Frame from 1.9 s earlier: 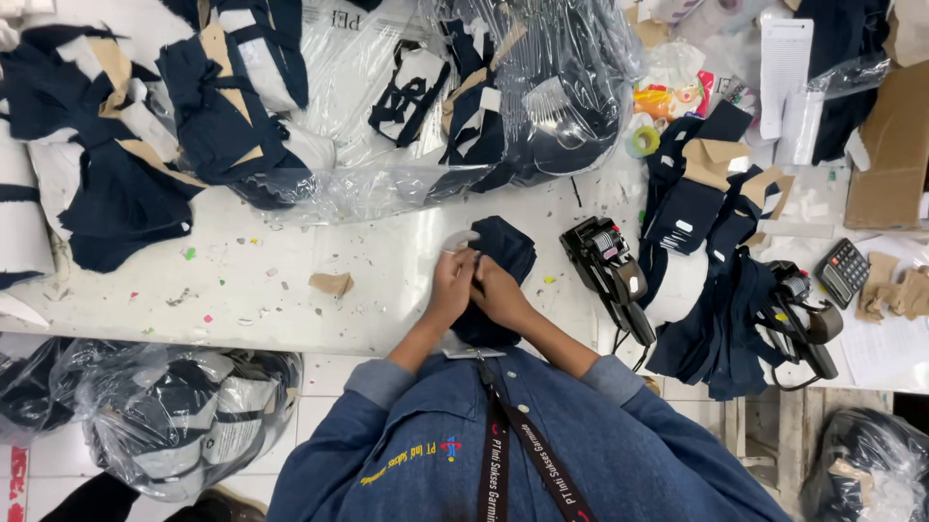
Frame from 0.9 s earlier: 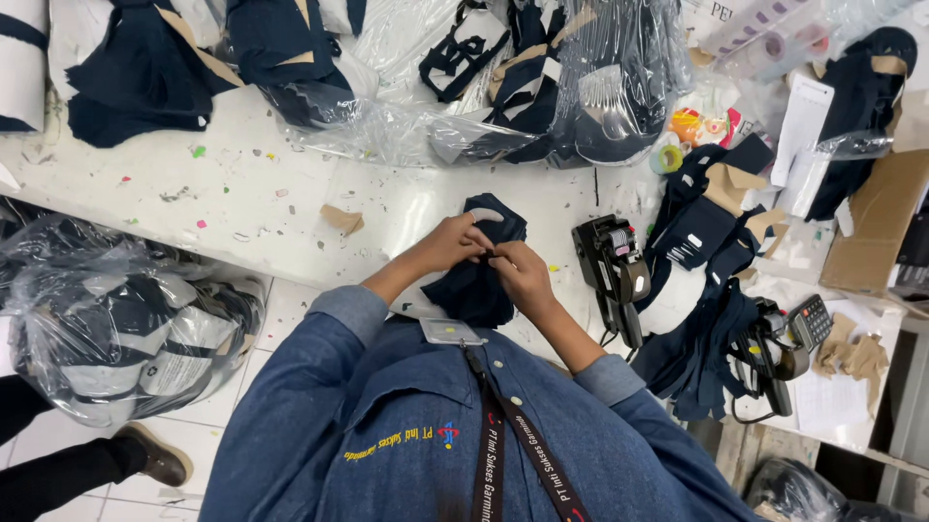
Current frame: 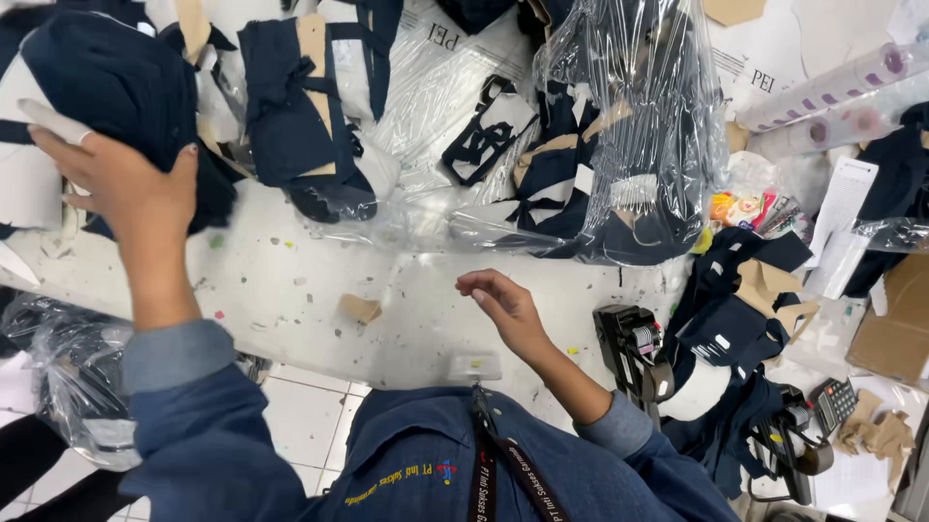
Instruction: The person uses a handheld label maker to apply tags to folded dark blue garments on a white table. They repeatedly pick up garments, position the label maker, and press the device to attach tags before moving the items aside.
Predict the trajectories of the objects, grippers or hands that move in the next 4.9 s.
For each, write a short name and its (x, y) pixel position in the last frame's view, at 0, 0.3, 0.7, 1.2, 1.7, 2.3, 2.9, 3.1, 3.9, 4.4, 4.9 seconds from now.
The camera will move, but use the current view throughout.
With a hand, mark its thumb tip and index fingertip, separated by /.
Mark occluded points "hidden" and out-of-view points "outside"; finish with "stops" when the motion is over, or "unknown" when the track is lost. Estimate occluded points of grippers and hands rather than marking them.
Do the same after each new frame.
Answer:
small stack of navy fabric pieces: (488, 132) (507, 121) (496, 260) (479, 355) (475, 357) stops
black handheld label gun: (636, 360) (636, 360) (636, 360) (636, 360) (616, 372) (536, 432) (537, 439) (538, 446) (534, 452) (540, 449) (547, 452)
left hand: (208, 146)/(122, 138) (492, 157)/(493, 110) (478, 248)/(493, 237) (502, 394)/(496, 384) (497, 382)/(490, 389) (503, 382)/(491, 387) (497, 384)/(488, 386) (486, 382)/(489, 384) (479, 384)/(493, 386) (494, 385)/(495, 388) (493, 384)/(495, 389)
right hand: (475, 293)/(461, 285) (508, 260)/(498, 252) (542, 321)/(609, 255) (578, 398)/(609, 396) (609, 430)/(613, 416) (550, 477)/(556, 460) (544, 478)/(551, 464) (539, 476)/(544, 466) (538, 480)/(545, 473) (541, 478)/(548, 469) (549, 491)/(558, 474)

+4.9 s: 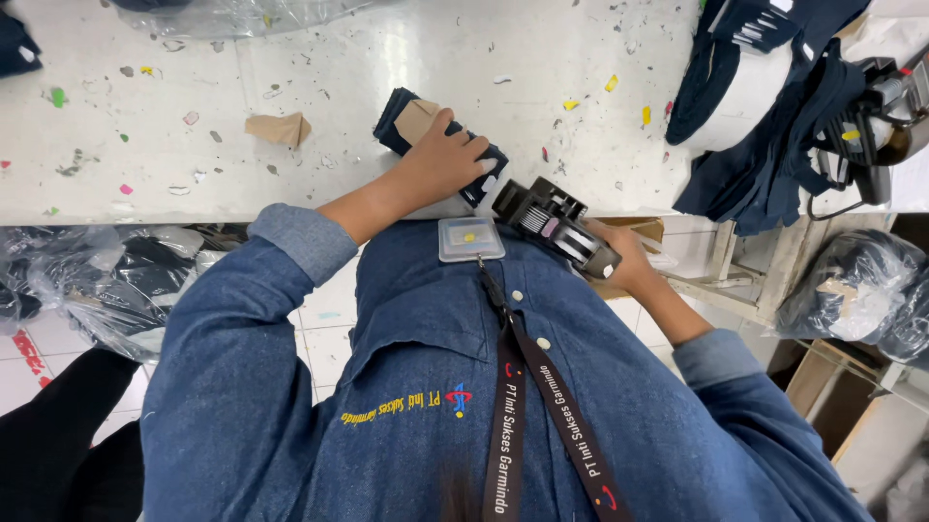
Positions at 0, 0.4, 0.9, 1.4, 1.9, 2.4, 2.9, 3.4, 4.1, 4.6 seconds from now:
small stack of navy fabric pieces: (440, 146) (440, 148) (436, 145) (432, 151) (434, 149) (435, 152) (421, 146) (415, 136) stops
black handheld label gun: (559, 226) (542, 217) (563, 218) (551, 212) (543, 210) (547, 208) (586, 164) (529, 190) (541, 195) (544, 205)
left hand: (466, 160)/(470, 165) (461, 160)/(473, 161) (458, 162)/(471, 161) (455, 161)/(472, 162) (454, 165)/(468, 162) (467, 156)/(466, 162) (419, 153)/(392, 138) (445, 131)/(452, 142) (436, 125)/(440, 151) (442, 128)/(439, 156)
right hand: (566, 262)/(574, 242) (559, 260)/(556, 235) (567, 254)/(580, 251) (569, 254)/(580, 238) (563, 255)/(571, 236) (565, 249)/(566, 223) (596, 213)/(610, 210) (561, 226)/(566, 217) (557, 236)/(555, 213) (564, 240)/(563, 219)

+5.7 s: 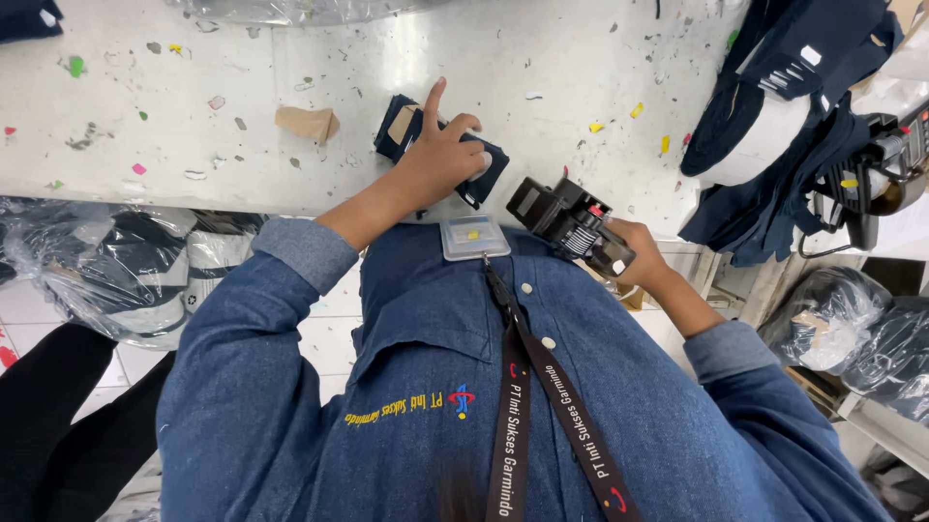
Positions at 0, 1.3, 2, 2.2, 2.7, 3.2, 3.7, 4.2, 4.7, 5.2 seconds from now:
small stack of navy fabric pieces: (441, 149) (438, 147) (438, 146) (442, 149) (437, 149) (438, 152) (439, 150) (442, 155) (442, 160) (540, 191)
black handheld label gun: (573, 226) (545, 200) (557, 198) (549, 192) (563, 191) (565, 199) (544, 183) (620, 116) (631, 133) (632, 128)
left hand: (473, 147)/(465, 169) (473, 134)/(477, 154) (468, 134)/(466, 156) (471, 137)/(475, 154) (466, 136)/(464, 162) (463, 135)/(462, 160) (458, 139)/(468, 151) (440, 148)/(458, 164) (446, 149)/(441, 163) (472, 184)/(474, 139)
right hand: (587, 259)/(588, 239) (570, 240)/(570, 216) (589, 236)/(598, 221) (581, 234)/(579, 210) (593, 228)/(599, 216) (594, 231)/(598, 212) (584, 218)/(584, 203) (626, 157)/(671, 108) (594, 142)/(623, 143) (525, 168)/(546, 182)

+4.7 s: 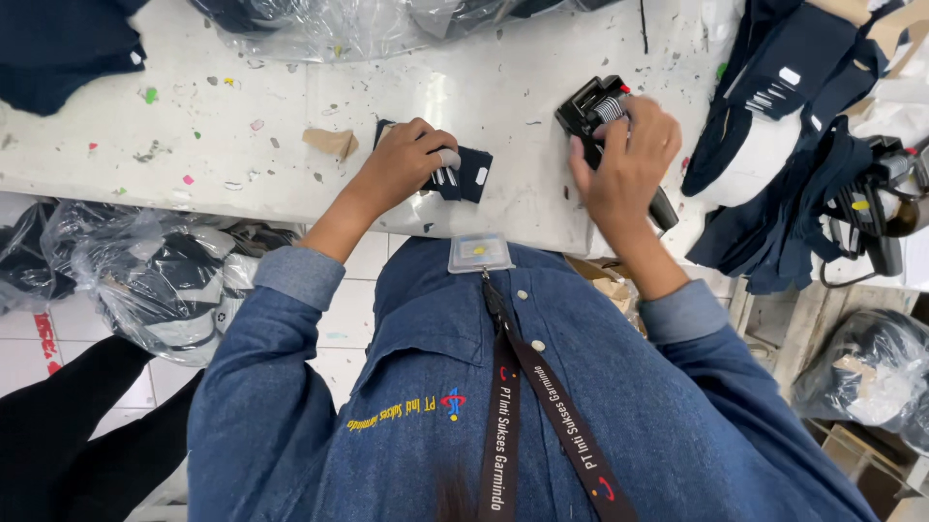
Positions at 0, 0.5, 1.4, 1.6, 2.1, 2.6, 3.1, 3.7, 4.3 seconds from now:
small stack of navy fabric pieces: (434, 161) (522, 187) (471, 154) (476, 148) (473, 142) (471, 143) (473, 142) (475, 147) (479, 159)
black handheld label gun: (613, 142) (614, 137) (614, 137) (614, 137) (593, 166) (584, 221) (573, 217) (605, 185) (618, 146)
left hand: (439, 153)/(434, 165) (458, 180)/(461, 141) (505, 168)/(529, 140) (500, 161)/(498, 150) (426, 102)/(432, 102) (482, 154)/(480, 152) (484, 150)/(481, 151) (491, 153)/(482, 159) (491, 157)/(487, 162)
right hand: (573, 145)/(598, 145) (508, 168)/(529, 181) (525, 193)/(534, 151) (603, 189)/(644, 169) (594, 214)/(611, 208) (581, 242)/(588, 235) (591, 246)/(600, 231) (612, 230)/(633, 225) (521, 171)/(521, 157)

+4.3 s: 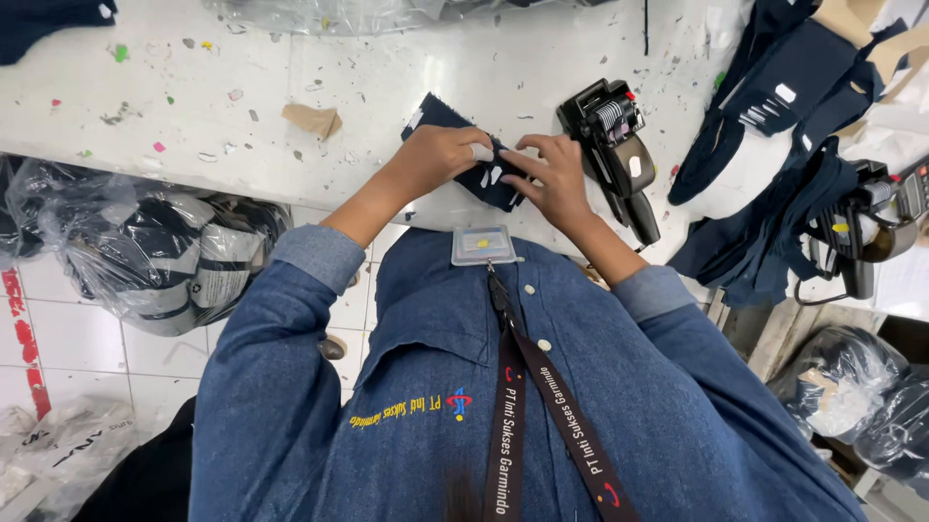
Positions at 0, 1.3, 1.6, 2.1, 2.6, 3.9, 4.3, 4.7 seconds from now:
black handheld label gun: (611, 149) (611, 149) (611, 149) (609, 148) (608, 141) (566, 216) (548, 202) (560, 208)
left hand: (478, 150)/(474, 156) (470, 159)/(472, 163) (394, 105)/(415, 102) (479, 161)/(479, 167) (441, 123)/(443, 121) (475, 153)/(466, 159) stops
right hand: (509, 168)/(509, 154) (494, 181)/(496, 171) (565, 176)/(586, 181) (632, 181)/(637, 175) (605, 198)/(641, 179) (578, 252)/(588, 241) (565, 244)/(578, 232) (588, 255)/(601, 242)

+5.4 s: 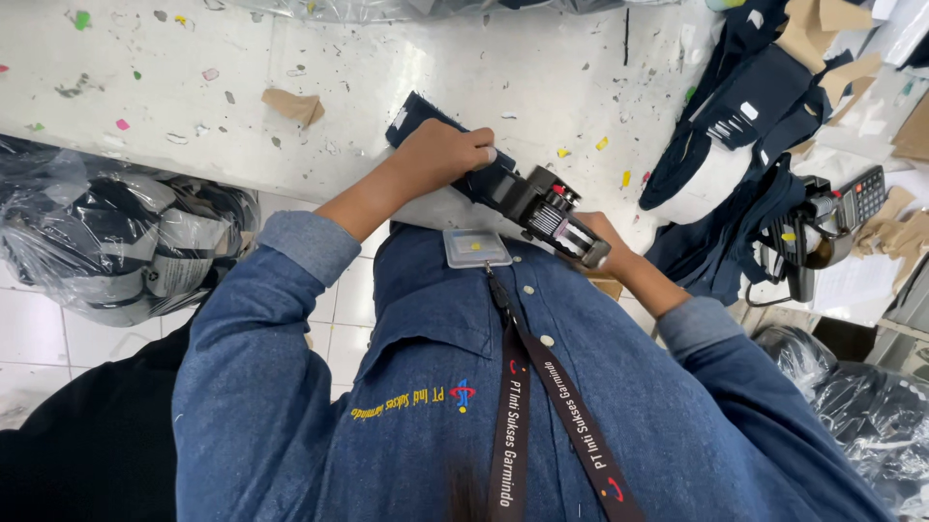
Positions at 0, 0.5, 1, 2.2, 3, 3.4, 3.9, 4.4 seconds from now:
black handheld label gun: (552, 213) (557, 221) (558, 211) (572, 210) (565, 211) (560, 207) (563, 206) (573, 214)
left hand: (469, 153)/(468, 157) (470, 154)/(471, 161) (436, 113)/(449, 119) (483, 163)/(470, 168) (488, 164)/(476, 167) (485, 160)/(477, 165) (472, 133)/(464, 145) (485, 159)/(475, 171)
right hand: (556, 248)/(569, 241) (563, 253)/(582, 251) (585, 254)/(592, 243) (590, 242)/(597, 229) (587, 246)/(591, 231) (577, 237)/(586, 227) (590, 238)/(601, 229) (585, 244)/(596, 233)

